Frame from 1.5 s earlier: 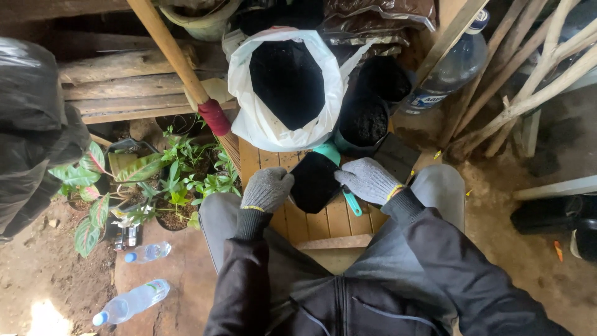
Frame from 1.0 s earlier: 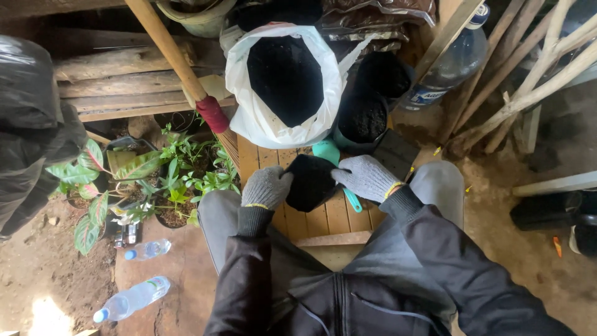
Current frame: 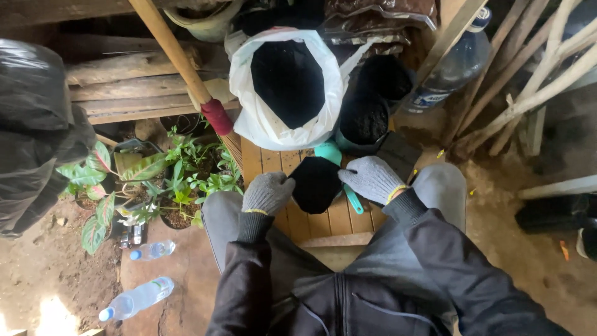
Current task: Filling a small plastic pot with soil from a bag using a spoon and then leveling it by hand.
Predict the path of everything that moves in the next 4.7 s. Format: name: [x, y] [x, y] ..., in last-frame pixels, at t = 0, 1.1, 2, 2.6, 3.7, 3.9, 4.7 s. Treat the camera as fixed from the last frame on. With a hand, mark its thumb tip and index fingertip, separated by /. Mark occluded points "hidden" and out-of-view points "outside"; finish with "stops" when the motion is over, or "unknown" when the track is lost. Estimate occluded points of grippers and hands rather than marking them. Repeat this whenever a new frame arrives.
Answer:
left hand: [294, 182]/[289, 187] [289, 177]/[283, 185] [293, 174]/[285, 188] [296, 174]/[287, 186] [281, 150]/[306, 130] [296, 140]/[302, 133] [291, 171]/[289, 178]
right hand: [339, 172]/[353, 183] [341, 174]/[354, 183] [339, 173]/[343, 180] [340, 176]/[348, 183] [327, 163]/[332, 157] [330, 162]/[332, 157] [339, 171]/[339, 169]

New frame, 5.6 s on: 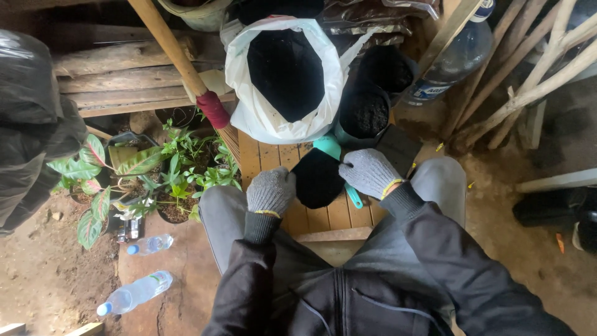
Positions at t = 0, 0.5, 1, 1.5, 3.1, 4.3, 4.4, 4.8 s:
small black plastic pot: [318, 178] [315, 176] [315, 173] [314, 177] [326, 192] stops
left hand: [292, 174]/[286, 184] [296, 165]/[283, 175] [304, 181]/[299, 160] [295, 169]/[283, 176] [297, 163]/[338, 147] [307, 166]/[346, 147] [309, 167]/[345, 150] [315, 171]/[358, 154]
right hand: [341, 166]/[350, 173] [334, 173]/[351, 181] [321, 176]/[328, 170] [336, 163]/[347, 170] [339, 152]/[340, 146] [339, 145]/[338, 130] [339, 145]/[340, 133] [345, 138]/[346, 127]

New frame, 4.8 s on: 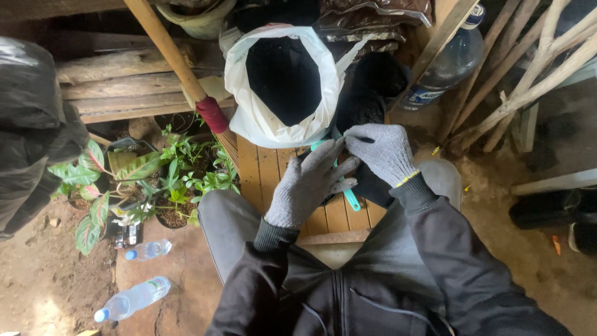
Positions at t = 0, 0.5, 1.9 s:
left hand: [314, 172]/[356, 155] [310, 169]/[343, 149] [327, 142]/[363, 151]
right hand: [343, 139]/[344, 129] [334, 146]/[331, 135] [344, 132]/[335, 131]

